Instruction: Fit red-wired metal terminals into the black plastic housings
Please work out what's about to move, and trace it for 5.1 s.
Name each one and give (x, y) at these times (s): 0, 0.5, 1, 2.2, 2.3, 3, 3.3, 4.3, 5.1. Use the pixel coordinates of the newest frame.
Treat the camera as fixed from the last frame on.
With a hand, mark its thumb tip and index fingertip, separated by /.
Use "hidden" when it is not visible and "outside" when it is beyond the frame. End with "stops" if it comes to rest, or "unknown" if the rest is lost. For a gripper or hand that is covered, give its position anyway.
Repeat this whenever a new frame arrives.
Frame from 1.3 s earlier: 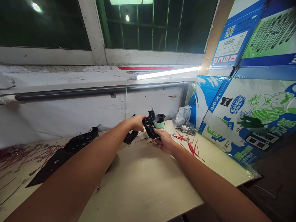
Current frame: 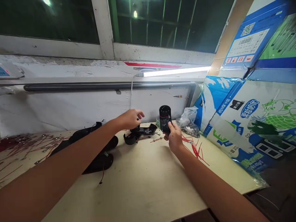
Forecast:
black plastic housing with red wire: (166, 120) (142, 148) (144, 158) (137, 176) (136, 177) (137, 176) (135, 177) stops
small green-handled tool: hidden hidden hidden hidden hidden (145, 142) (141, 149) stops
left hand: (142, 124)/(144, 120) (141, 160)/(135, 146) (148, 172)/(143, 156) (143, 156)/(140, 158) (142, 154)/(139, 158) (142, 153)/(142, 157) (143, 155)/(142, 158) (143, 158)/(141, 162) (141, 158)/(140, 160)
right hand: (167, 121)/(167, 125) (149, 143)/(152, 144) (150, 142)/(155, 146) (138, 145)/(141, 148) (138, 145)/(141, 148) (141, 144)/(144, 146) (137, 148)/(141, 153) (137, 153)/(143, 160) (136, 152)/(141, 161)

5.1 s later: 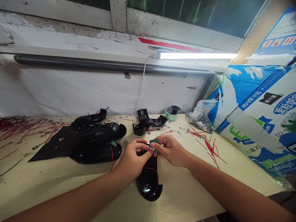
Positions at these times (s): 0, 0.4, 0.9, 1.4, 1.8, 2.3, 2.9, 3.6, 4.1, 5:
black plastic housing with red wire: (148, 172) (149, 173) (152, 165) (160, 165) (163, 166) (161, 163) (160, 157) (156, 153) stops
small green-handled tool: (154, 142) (155, 143) (163, 134) hidden hidden hidden hidden hidden hidden hidden
left hand: (155, 150)/(152, 152) (155, 150)/(152, 153) (152, 145)/(149, 145) (147, 144)/(150, 137) (147, 152)/(161, 149) (146, 149)/(153, 150) (141, 147)/(147, 147) (150, 148)/(154, 148) (150, 148)/(154, 147) (151, 146)/(154, 149)
right hand: (150, 143)/(154, 153) (150, 143)/(156, 153) (158, 132)/(157, 130) (153, 137)/(160, 144) (153, 138)/(158, 144) (153, 136)/(158, 143) (156, 132)/(159, 139) (158, 129)/(158, 137) stops

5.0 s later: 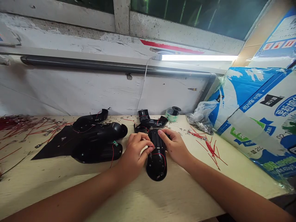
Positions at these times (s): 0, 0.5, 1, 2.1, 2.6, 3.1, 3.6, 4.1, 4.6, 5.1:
black plastic housing with red wire: (156, 154) (157, 157) (158, 158) (156, 157) (158, 154) (157, 153) (155, 151) (162, 148) (163, 149) (158, 148)
left hand: (151, 146)/(155, 149) (151, 147)/(154, 150) (150, 150)/(153, 153) (151, 149)/(157, 150) (148, 150)/(149, 154) (153, 146)/(151, 152) (150, 147)/(152, 153) (157, 144)/(151, 142) (159, 140)/(158, 141) (156, 141)/(157, 138)
right hand: (158, 131)/(157, 138) (156, 132)/(154, 141) (155, 133)/(156, 143) (156, 132)/(155, 141) (156, 132)/(156, 139) (156, 132)/(154, 138) (155, 132)/(155, 137) (159, 128)/(161, 134) (161, 126)/(160, 134) (167, 126)/(165, 126)

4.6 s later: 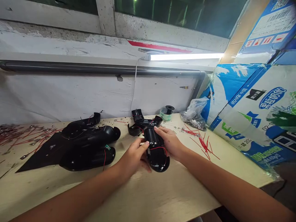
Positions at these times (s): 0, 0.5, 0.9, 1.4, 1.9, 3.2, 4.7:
black plastic housing with red wire: (156, 149) (152, 149) (150, 147) (150, 148) (150, 149) (144, 139) (140, 137)
small green-handled tool: hidden (161, 131) (154, 142) (154, 148) (153, 149) (163, 138) (160, 149)
left hand: (151, 141)/(152, 142) (149, 141)/(151, 138) (148, 140)/(150, 137) (149, 141)/(151, 140) (150, 142)/(151, 140) (143, 136)/(143, 133) unknown
right hand: (153, 127)/(153, 134) (159, 126)/(157, 126) (150, 136)/(148, 135) (147, 141)/(151, 141) (147, 144)/(152, 141) (150, 139)/(154, 144) (145, 152)/(144, 148)

